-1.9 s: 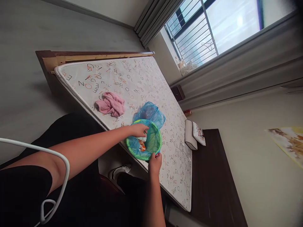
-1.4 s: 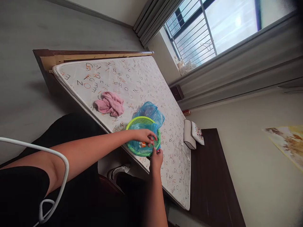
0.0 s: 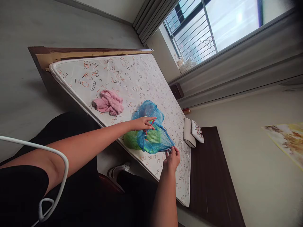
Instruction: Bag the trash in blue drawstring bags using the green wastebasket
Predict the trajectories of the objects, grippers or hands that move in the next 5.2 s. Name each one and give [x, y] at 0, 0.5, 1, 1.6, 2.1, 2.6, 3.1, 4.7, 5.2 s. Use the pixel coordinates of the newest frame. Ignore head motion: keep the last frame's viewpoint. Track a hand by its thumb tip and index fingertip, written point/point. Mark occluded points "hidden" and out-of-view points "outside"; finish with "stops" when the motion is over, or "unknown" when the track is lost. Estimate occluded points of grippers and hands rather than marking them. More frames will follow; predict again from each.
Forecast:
blue drawstring bag with trash: [152, 139] [155, 139] [146, 144] [146, 144] [149, 143] [153, 138] [148, 141] stops
left hand: [153, 131]/[157, 117] [150, 119]/[149, 107] [150, 118]/[150, 107] [150, 118]/[150, 108] [150, 118]/[150, 111] [149, 109]/[149, 110] [161, 125]/[158, 125] [159, 148]/[158, 145] [171, 145]/[171, 144]
right hand: [173, 147]/[174, 148] [185, 151]/[186, 153] [169, 152]/[167, 156] [157, 161]/[158, 161] [165, 156]/[168, 156] [193, 157]/[197, 157] [155, 129]/[157, 124] [203, 142]/[200, 144] [187, 138]/[182, 141]

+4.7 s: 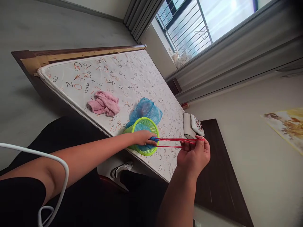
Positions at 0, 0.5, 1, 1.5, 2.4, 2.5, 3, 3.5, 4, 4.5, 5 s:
blue drawstring bag with trash: [144, 138] [144, 139] [145, 143] [145, 143] [143, 140] [143, 140] [143, 144] stops
left hand: [157, 146]/[156, 142] [169, 141]/[169, 140] [168, 134]/[164, 140] [167, 136]/[164, 138] [163, 147]/[161, 142] [163, 149]/[161, 142] [161, 150]/[157, 151] [158, 132]/[156, 133] [158, 137]/[155, 138] [156, 133]/[155, 136] [158, 134]/[157, 137]
right hand: [201, 137]/[198, 138] [184, 133]/[179, 137] [175, 133]/[170, 133] [179, 138]/[177, 139] [178, 138]/[178, 140] [177, 138]/[177, 141] [176, 140]/[177, 141] [164, 145]/[164, 144] [160, 143]/[159, 136] [154, 139]/[156, 138] [159, 136]/[154, 134]

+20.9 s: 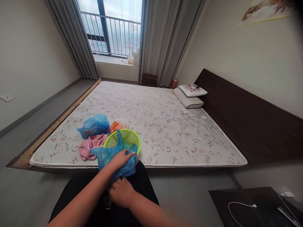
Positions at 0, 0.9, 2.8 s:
empty blue drawstring bag: [116, 161] [111, 172] [120, 180]
left hand: [133, 154]/[130, 153] [84, 195]/[86, 200] [100, 179]/[96, 171]
right hand: [110, 194]/[108, 188] [134, 185]/[128, 185] [137, 165]/[140, 164]

